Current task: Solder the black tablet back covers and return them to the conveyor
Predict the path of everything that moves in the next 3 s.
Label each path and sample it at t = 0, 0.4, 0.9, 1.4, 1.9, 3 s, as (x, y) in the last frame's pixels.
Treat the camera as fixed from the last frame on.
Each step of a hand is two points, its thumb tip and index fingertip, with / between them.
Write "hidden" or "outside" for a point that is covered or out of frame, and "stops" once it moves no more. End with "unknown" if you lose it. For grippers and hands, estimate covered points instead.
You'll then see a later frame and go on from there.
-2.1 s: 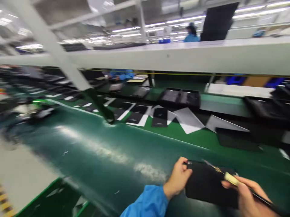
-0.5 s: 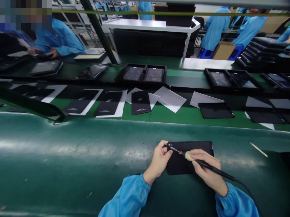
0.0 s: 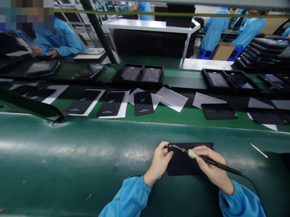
soldering iron: (198, 156) (197, 154) (197, 156) (199, 161) (196, 163) (251, 136)
black tablet back cover: (190, 159) (190, 159) (191, 158) (191, 158) (191, 157) (187, 120)
left hand: (177, 151)/(172, 148) (177, 151)/(171, 148) (177, 152)/(172, 148) (177, 151)/(171, 147) (177, 151)/(170, 147) (177, 116)/(170, 116)
right hand: (197, 157)/(193, 155) (195, 153)/(191, 152) (195, 156)/(192, 155) (198, 160)/(196, 158) (196, 162)/(193, 160) (257, 136)/(251, 135)

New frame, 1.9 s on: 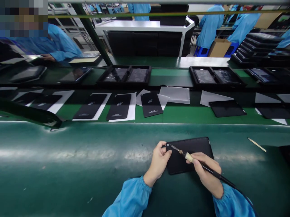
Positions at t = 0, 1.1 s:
soldering iron: (194, 161) (247, 132)
black tablet back cover: (189, 156) (185, 118)
left hand: (175, 150)/(169, 146) (173, 115)/(168, 115)
right hand: (194, 160)/(191, 158) (253, 132)/(247, 130)

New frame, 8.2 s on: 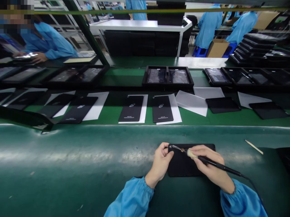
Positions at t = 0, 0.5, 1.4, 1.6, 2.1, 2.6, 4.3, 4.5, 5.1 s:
soldering iron: (197, 157) (200, 157) (197, 164) (198, 164) (195, 167) (194, 172) (275, 134) (272, 133) (255, 133)
black tablet back cover: (192, 160) (192, 161) (191, 159) (192, 159) (192, 158) (193, 158) (238, 108) stops
right hand: (195, 158)/(192, 156) (196, 156)/(194, 155) (196, 163)/(195, 162) (196, 164)/(194, 162) (194, 167)/(192, 165) (196, 169)/(193, 168) outside/(269, 132) (288, 132)/(264, 131) (265, 130)/(248, 131)

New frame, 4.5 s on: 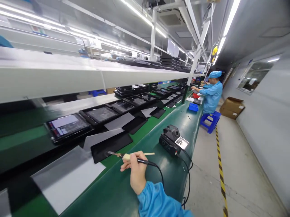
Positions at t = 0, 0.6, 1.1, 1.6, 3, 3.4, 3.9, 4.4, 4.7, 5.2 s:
soldering iron: (130, 159) (118, 172) (103, 193) outside outside outside outside outside outside outside
right hand: (133, 153)/(130, 158) (118, 166)/(118, 171) (97, 196)/(102, 190) outside outside outside outside outside outside outside

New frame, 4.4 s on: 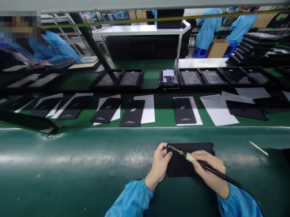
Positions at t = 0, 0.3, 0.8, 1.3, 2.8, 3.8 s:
soldering iron: (195, 160) (195, 163) (193, 165) (225, 139) (272, 139) (190, 113)
black tablet back cover: (190, 160) (190, 159) (190, 158) (193, 155) (254, 113) (254, 113)
black tablet back cover: (184, 111) (184, 111) (184, 111) (184, 111) (190, 106) (182, 111)
left hand: (176, 152)/(171, 148) (175, 152)/(170, 148) (175, 152)/(170, 149) (175, 150)/(170, 146) (196, 117)/(190, 107) (156, 138)/(159, 134)
right hand: (193, 160)/(191, 158) (195, 162)/(193, 162) (192, 165)/(191, 164) (225, 137)/(223, 136) (280, 137)/(270, 136) (178, 123)/(183, 115)

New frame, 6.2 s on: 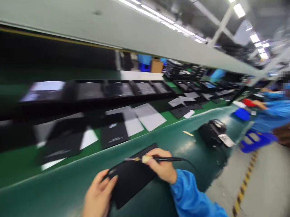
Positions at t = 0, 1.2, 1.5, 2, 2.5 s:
soldering iron: (152, 159) (139, 176) (139, 173) (136, 170) (135, 174)
left hand: (120, 176)/(114, 172) (116, 180)/(111, 179) (116, 180)/(111, 179) stops
right hand: (146, 160)/(145, 158) (137, 179)/(131, 180) (137, 176)/(132, 176) (133, 174)/(129, 175) (131, 177)/(126, 178)

